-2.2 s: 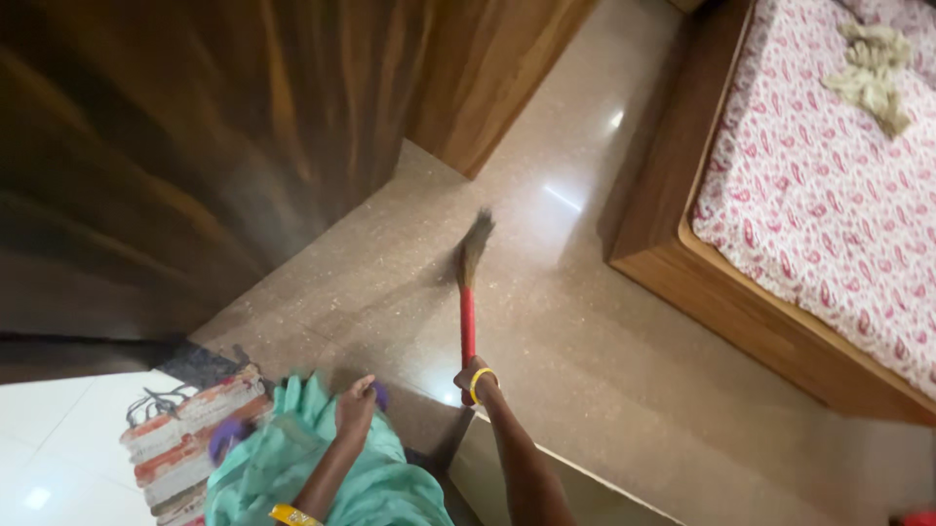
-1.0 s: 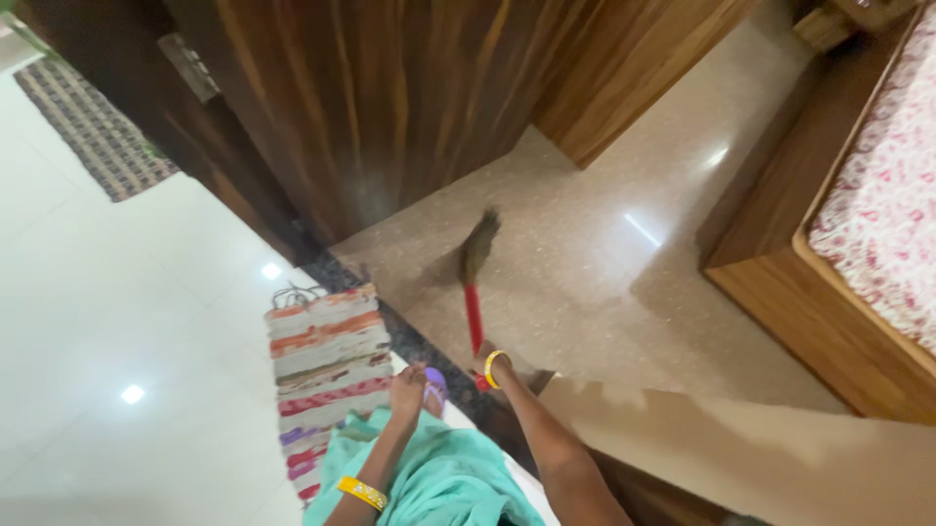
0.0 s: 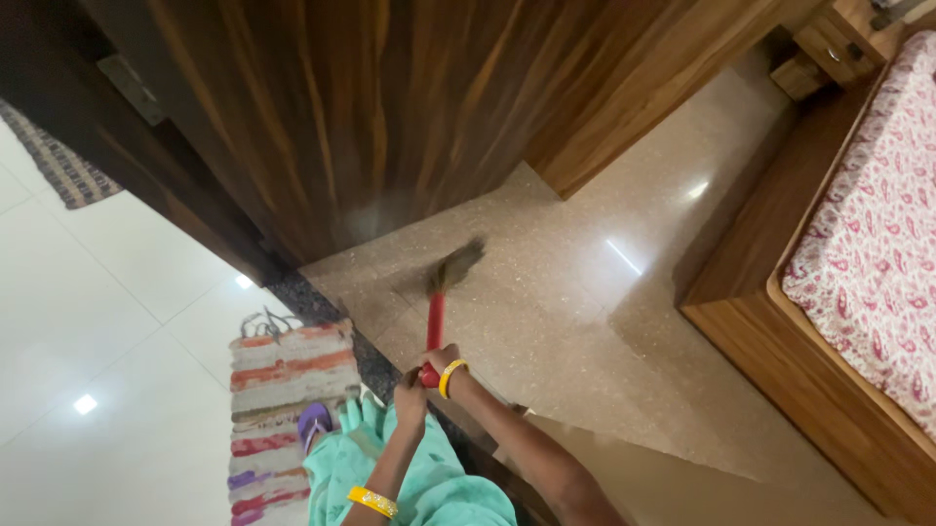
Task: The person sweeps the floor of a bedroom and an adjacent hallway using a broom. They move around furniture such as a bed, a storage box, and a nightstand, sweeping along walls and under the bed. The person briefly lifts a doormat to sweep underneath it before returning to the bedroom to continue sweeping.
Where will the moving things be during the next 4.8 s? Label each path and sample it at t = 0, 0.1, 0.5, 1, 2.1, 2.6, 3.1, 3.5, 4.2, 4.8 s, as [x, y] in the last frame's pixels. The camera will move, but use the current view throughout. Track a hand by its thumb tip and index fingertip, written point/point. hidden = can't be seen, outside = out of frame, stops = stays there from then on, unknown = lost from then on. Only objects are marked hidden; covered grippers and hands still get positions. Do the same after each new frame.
grass broom with red handle: [437, 300] [430, 295] [387, 307] [346, 307] [208, 318] [174, 353] [219, 331] [278, 294] [342, 272] [216, 249]
left hand: [422, 372]/[423, 365] [414, 370]/[415, 363] [381, 377]/[378, 370] [310, 403]/[312, 396] [316, 398]/[312, 390] [284, 408]/[288, 400] [302, 385]/[309, 379] [352, 350]/[366, 347] [411, 338]/[422, 339] [310, 308]/[324, 307]
right hand: [417, 357]/[422, 359] [409, 357]/[414, 360] [374, 374]/[377, 374] [347, 382]/[360, 370] [294, 372]/[300, 370] [270, 401]/[276, 398] [304, 392]/[308, 391] [370, 373]/[367, 365] [411, 380]/[412, 376] [309, 341]/[307, 335]

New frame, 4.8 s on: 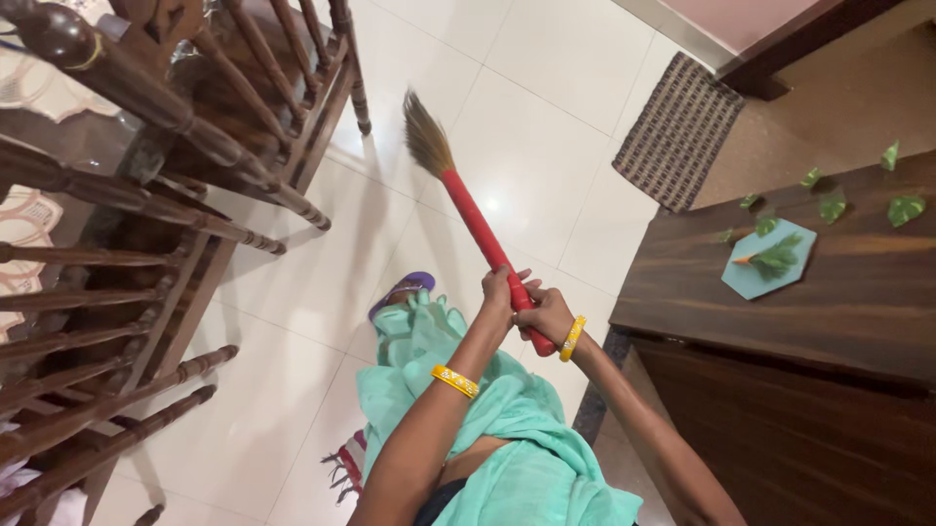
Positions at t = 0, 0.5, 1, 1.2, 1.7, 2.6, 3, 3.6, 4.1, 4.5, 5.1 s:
grass broom with red handle: [450, 177] [414, 128] [382, 92] [390, 102] [384, 91] [422, 153] [418, 164] [460, 205] [452, 192] [499, 186] [510, 196]
left hand: [503, 267]/[511, 270] [472, 216]/[478, 218] [442, 183]/[449, 185] [439, 180]/[445, 186] [453, 166]/[452, 166] [407, 171]/[429, 176] [390, 154]/[398, 159] [383, 154]/[383, 163] [379, 135]/[383, 144] [326, 55]/[325, 70] [177, 77]/[186, 94]
right hand: [517, 319]/[511, 307] [491, 256]/[481, 243] [459, 214]/[452, 207] [461, 221]/[453, 210] [475, 176]/[479, 196] [435, 169]/[440, 165] [426, 177]/[432, 166] [469, 217]/[469, 190] [438, 190]/[445, 179] [490, 192]/[496, 173] [503, 204]/[513, 191]

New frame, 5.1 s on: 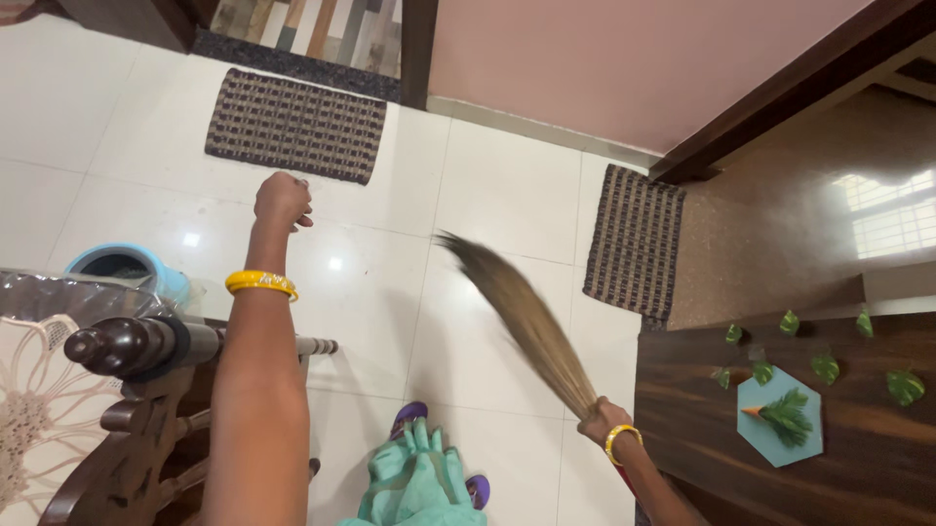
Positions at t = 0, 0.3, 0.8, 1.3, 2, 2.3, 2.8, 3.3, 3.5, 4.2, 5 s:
grass broom with red handle: [592, 416] [571, 414] [530, 380] [531, 363] [523, 365] [547, 383] [616, 409] [578, 397] [537, 354] [518, 456] outside
left hand: [308, 183]/[309, 199] [300, 169]/[298, 156] [306, 170]/[287, 167] [315, 199]/[300, 157] [452, 266]/[433, 253] [490, 248]/[485, 246] [348, 103]/[360, 126] [432, 205]/[422, 180] [504, 267]/[486, 238] [533, 379]/[534, 391] outside
right hand: [582, 424]/[597, 409] [556, 419]/[573, 410] [517, 388]/[535, 379] [517, 367]/[536, 358] [510, 366]/[529, 357] [533, 386]/[550, 366] [604, 422]/[619, 402] [561, 398]/[582, 386] [518, 357]/[539, 352] [490, 499]/[542, 486] outside

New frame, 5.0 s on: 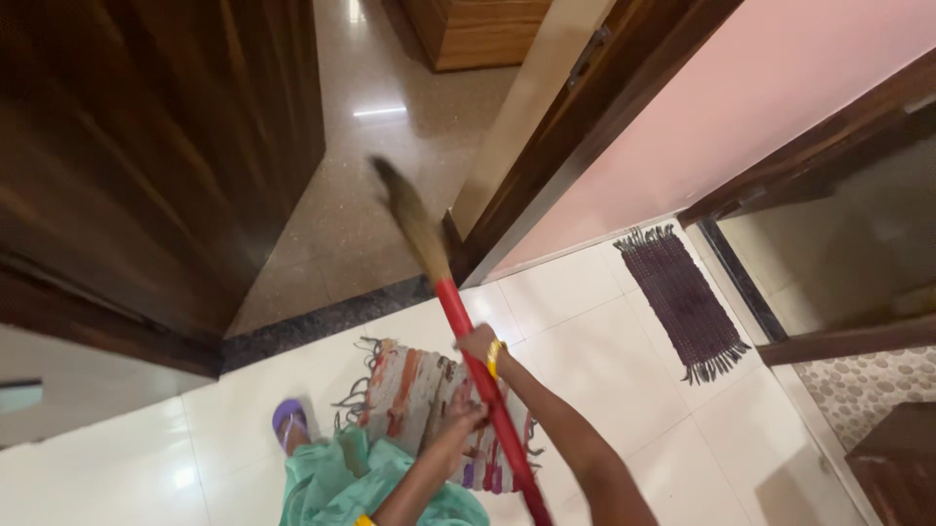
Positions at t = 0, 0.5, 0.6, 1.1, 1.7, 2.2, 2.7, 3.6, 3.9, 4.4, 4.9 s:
grass broom with red handle: [446, 288] [443, 201] [431, 203] [426, 208] [401, 240] [391, 176] [436, 217] [527, 226] [540, 190] [594, 237] [651, 224]
left hand: [487, 406]/[467, 384] [347, 348]/[356, 324] [345, 323]/[353, 305] [369, 266]/[371, 265] [320, 216]/[323, 218] [339, 194]/[343, 196] [359, 201]/[362, 211] [475, 210]/[474, 213] [485, 202]/[481, 207] [531, 213]/[529, 219] [595, 236]/[592, 238]
right hand: [454, 344]/[462, 346] [402, 246]/[402, 252] [377, 256]/[378, 260] [371, 227]/[369, 233] [345, 235]/[341, 240] [341, 207]/[342, 210] [396, 212]/[393, 212] [477, 223]/[477, 223] [491, 213]/[493, 216] [557, 229]/[552, 227] [602, 242]/[603, 245]

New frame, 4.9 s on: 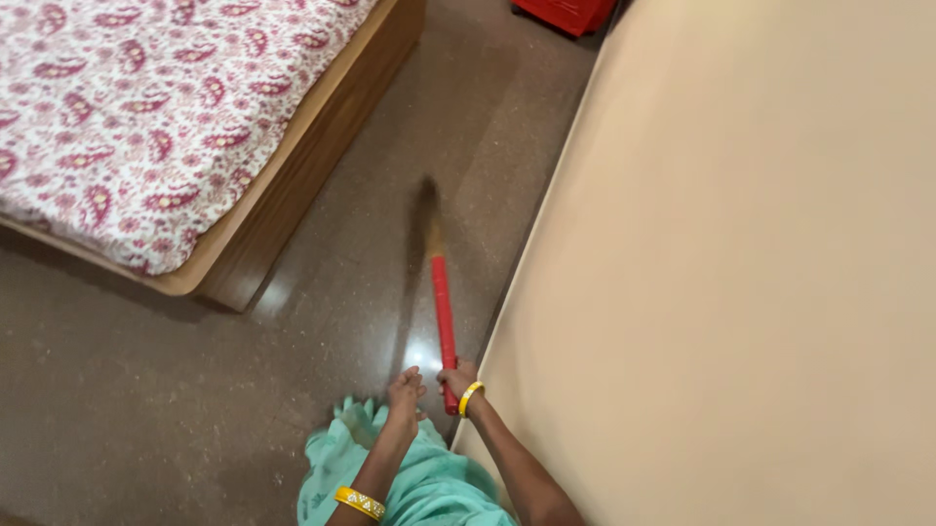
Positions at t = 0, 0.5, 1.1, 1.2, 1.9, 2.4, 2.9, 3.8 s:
grass broom with red handle: [437, 262] [470, 255] [516, 187] [521, 191] [576, 127] [557, 97] [595, 77] [480, 122]
left hand: [420, 375]/[420, 368] [447, 299]/[449, 296] [436, 247]/[446, 247] [441, 237]/[449, 236] [537, 181]/[533, 186] [534, 170]/[522, 173] [541, 184]/[537, 197] [518, 185]/[504, 195]
right hand: [436, 374]/[440, 369] [453, 311]/[456, 313] [474, 238]/[474, 238] [480, 229]/[480, 231] [536, 180]/[534, 184] [544, 170]/[543, 164] [566, 122]/[567, 125] [505, 199]/[508, 192]

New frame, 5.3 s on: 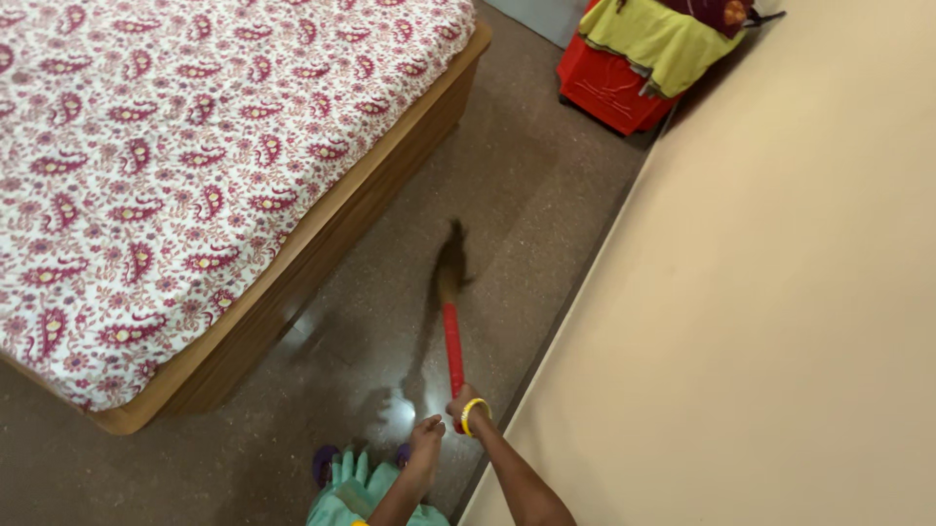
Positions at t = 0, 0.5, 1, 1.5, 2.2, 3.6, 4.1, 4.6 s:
grass broom with red handle: [449, 308] [405, 316] [393, 312] [438, 277] [425, 300] [351, 384] [463, 427] [384, 400]
left hand: [445, 418]/[442, 409] [436, 416]/[452, 420] [424, 406]/[430, 413] [424, 392]/[420, 397] [438, 393]/[429, 391] [333, 499]/[337, 497] outside [386, 500]/[389, 494]
right hand: [446, 404]/[452, 397] [434, 415]/[438, 411] [418, 418]/[422, 408] [450, 393]/[452, 383] [474, 405]/[470, 390] outside/[408, 510] [413, 520]/[419, 524] outside

